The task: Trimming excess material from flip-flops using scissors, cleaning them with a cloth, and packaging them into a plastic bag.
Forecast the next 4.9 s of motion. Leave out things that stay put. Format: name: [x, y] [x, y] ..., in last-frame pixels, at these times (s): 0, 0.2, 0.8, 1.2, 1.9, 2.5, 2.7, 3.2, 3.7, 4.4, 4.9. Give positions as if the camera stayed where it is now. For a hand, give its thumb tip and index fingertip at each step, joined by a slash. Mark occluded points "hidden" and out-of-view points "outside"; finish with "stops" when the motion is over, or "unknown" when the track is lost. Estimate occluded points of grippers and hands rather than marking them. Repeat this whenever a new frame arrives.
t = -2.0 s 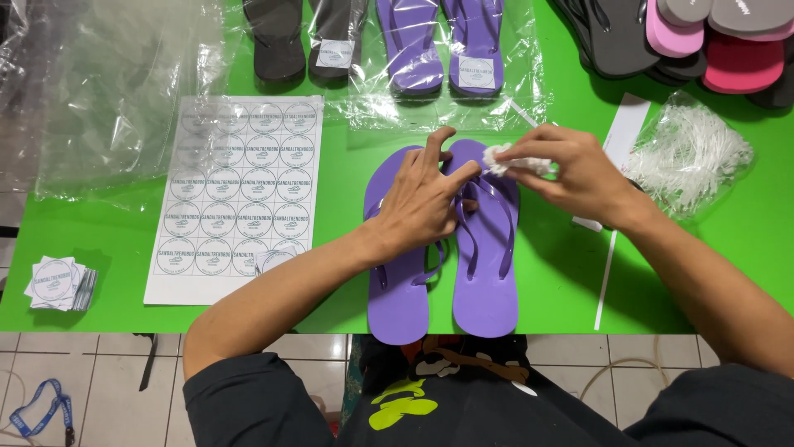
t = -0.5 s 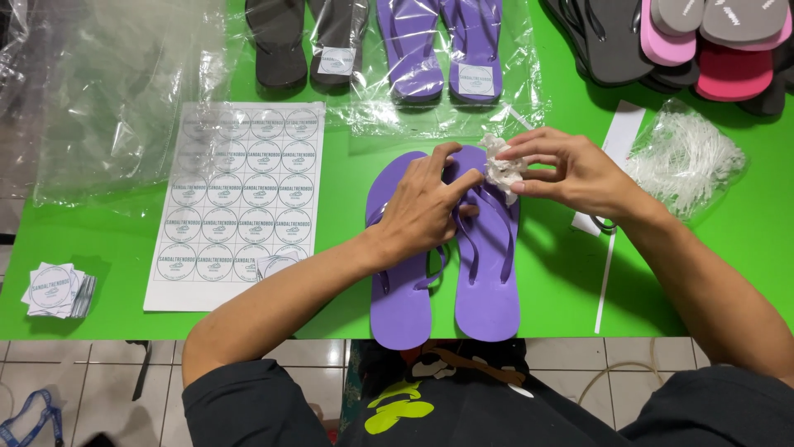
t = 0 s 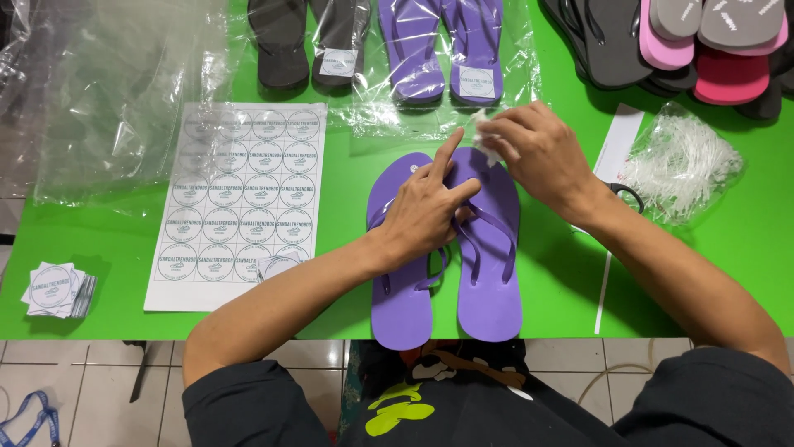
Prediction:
purple flip-flop (right foot): [489, 245] [490, 246] [487, 246] [486, 245] [488, 243] [484, 244] [487, 243] [486, 240] [486, 247] [514, 228] [514, 228]
purple flip-flop with round size sticker: [402, 253] [402, 253] [402, 253] [402, 253] [402, 253] [402, 253] [395, 272] [400, 269] [400, 269] [400, 269] [446, 292]
crumpled white cloth: [489, 139] [468, 168] [499, 203] [518, 242] [481, 282] [499, 266] [505, 261] [509, 257] [466, 247] [481, 175] [467, 199]
left hand: [469, 208]/[465, 193] [470, 208]/[465, 190] [474, 211]/[470, 189] [476, 210]/[478, 182] [475, 211]/[475, 179] [465, 212]/[466, 184] [455, 229]/[471, 196] [495, 340]/[490, 280] [489, 336]/[486, 288] [486, 325]/[478, 259] [422, 262]/[426, 216]
right hand: [486, 145]/[481, 135] [464, 165]/[458, 156] [505, 208]/[492, 203] [528, 240]/[512, 237] [489, 299]/[478, 301] [507, 274]/[496, 272] [504, 263]/[495, 256] [509, 261]/[496, 248] [486, 234]/[471, 252] [476, 191]/[465, 170] [489, 197]/[487, 205]

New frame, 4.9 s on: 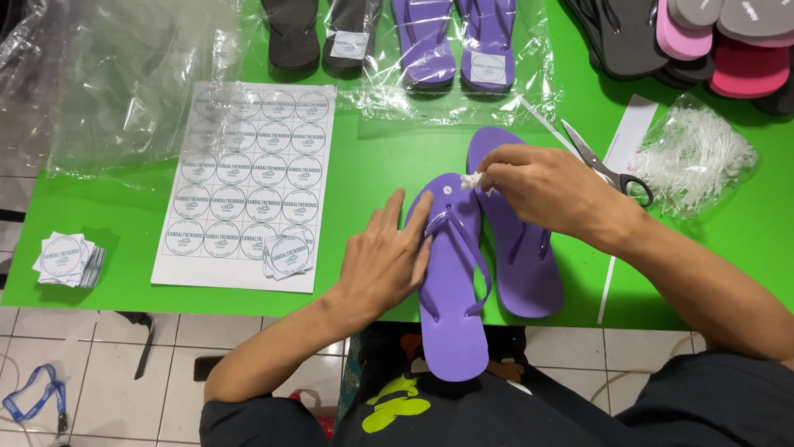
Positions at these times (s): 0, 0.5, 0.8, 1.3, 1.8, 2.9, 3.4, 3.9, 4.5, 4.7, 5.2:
purple flip-flop with round size sticker: [449, 273] [450, 254] [449, 254] [447, 253] [448, 253] [442, 253] [445, 255] [451, 245] stops
crumpled white cloth: [474, 181] [478, 152] [440, 165] [466, 227] [488, 251] [454, 367] [429, 352] [470, 313] [458, 190] [425, 260] [427, 180]
left hand: [426, 243]/[433, 197] [436, 229]/[434, 215] [432, 239]/[434, 215] [433, 238]/[433, 212] [435, 239]/[439, 196] [442, 200]/[436, 186] [445, 214]/[446, 169] [457, 317]/[408, 231] [475, 294]/[480, 265] [477, 300]/[484, 266] [479, 298]/[482, 266]
right hand: [497, 180]/[494, 188] [506, 167]/[482, 165] [447, 163]/[434, 163] [481, 233]/[471, 239] [486, 245]/[478, 248] [475, 354]/[451, 368] [452, 346]/[424, 356] [472, 309]/[456, 304] [453, 203]/[442, 188] [433, 255]/[412, 254] [438, 187]/[419, 177]

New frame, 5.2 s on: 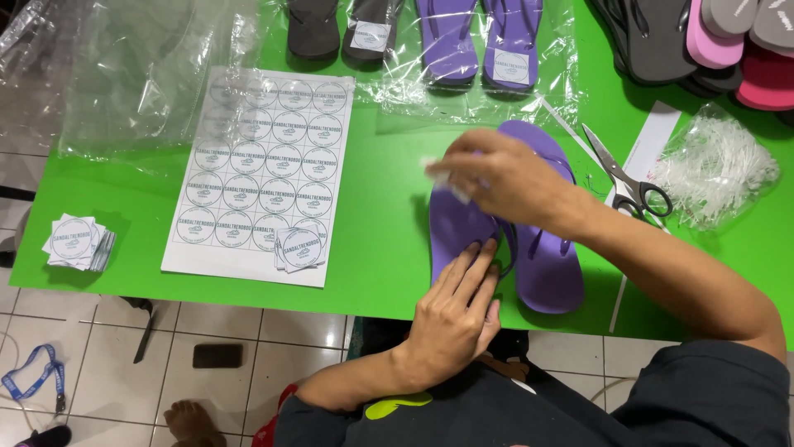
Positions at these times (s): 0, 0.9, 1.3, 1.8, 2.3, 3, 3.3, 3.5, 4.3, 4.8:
purple flip-flop (right foot): [538, 217] [538, 217] [538, 217] [538, 217] [538, 217] [538, 217] [538, 217] [538, 217] [538, 240] [531, 238]
purple flip-flop with round size sticker: [463, 242] [463, 247] [454, 245] [456, 245] [454, 245] [457, 243] [456, 243] [445, 235] [439, 230] [439, 230]
crumpled white cloth: [444, 178] [492, 131] [467, 173] [486, 148] [494, 165] [476, 257] [518, 287] [564, 247] [578, 250] [557, 265]
left hand: [492, 300]/[497, 268] [497, 291]/[461, 243] [507, 288]/[451, 240] [463, 259]/[465, 219] [469, 256]/[454, 225] [459, 250]/[453, 219] [464, 249]/[456, 214] [463, 247]/[455, 204] [520, 306]/[552, 271] [519, 310]/[543, 259]
right hand: [455, 186]/[437, 175] [497, 145]/[483, 142] [472, 177]/[467, 171] [495, 153]/[484, 148] [507, 176]/[494, 171] [485, 265]/[478, 258] [526, 291]/[509, 285] [569, 261]/[553, 235] [579, 249]/[562, 226] [581, 268]/[527, 252]

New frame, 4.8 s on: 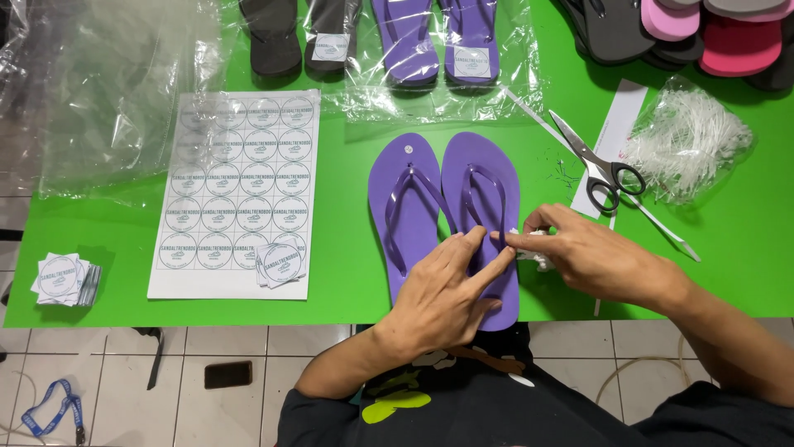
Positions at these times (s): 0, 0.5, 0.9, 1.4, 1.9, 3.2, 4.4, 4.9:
crumpled white cloth: [532, 252] [509, 229] [506, 193] [534, 166] [471, 245] [463, 156] hidden [793, 140]
left hand: [495, 301]/[511, 248] [497, 297]/[503, 252] [497, 298]/[501, 254] [475, 293]/[510, 263] [479, 300]/[511, 263] [470, 300]/[511, 263] [409, 283]/[486, 245] [440, 230]/[502, 215]
right hand: [557, 252]/[502, 242] [510, 223]/[497, 210] [510, 194]/[500, 185] [543, 170]/[524, 151] [476, 250]/[468, 243] [465, 151]/[453, 151] unknown

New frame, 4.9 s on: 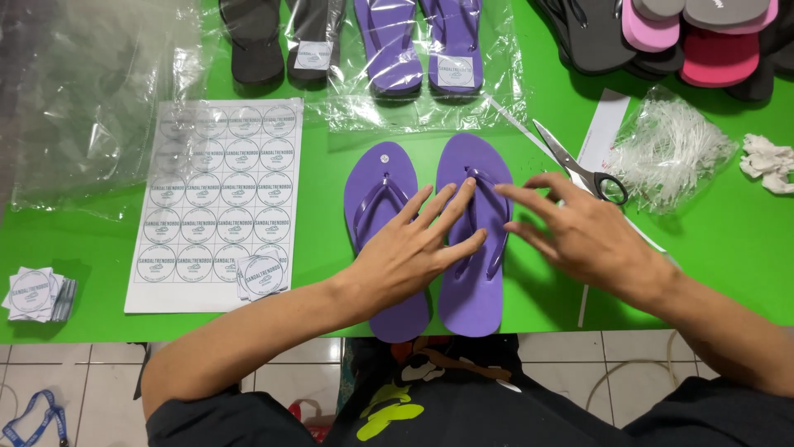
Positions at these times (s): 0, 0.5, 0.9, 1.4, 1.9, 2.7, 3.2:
purple flip-flop (right foot): [474, 233] [463, 225] [464, 219] [464, 227] [464, 241] [475, 233] [462, 229]
left hand: [424, 245]/[485, 230] [448, 243]/[446, 219] [452, 167]/[453, 118] [461, 156]/[462, 123] [466, 169]/[467, 136] [454, 169]/[460, 115] [444, 193]/[444, 135]
right hand: [508, 235]/[496, 185] [493, 228]/[498, 206] [495, 212]/[496, 167] [499, 240]/[508, 206] [523, 206]/[492, 159] [509, 197]/[507, 167] [538, 183]/[531, 158]

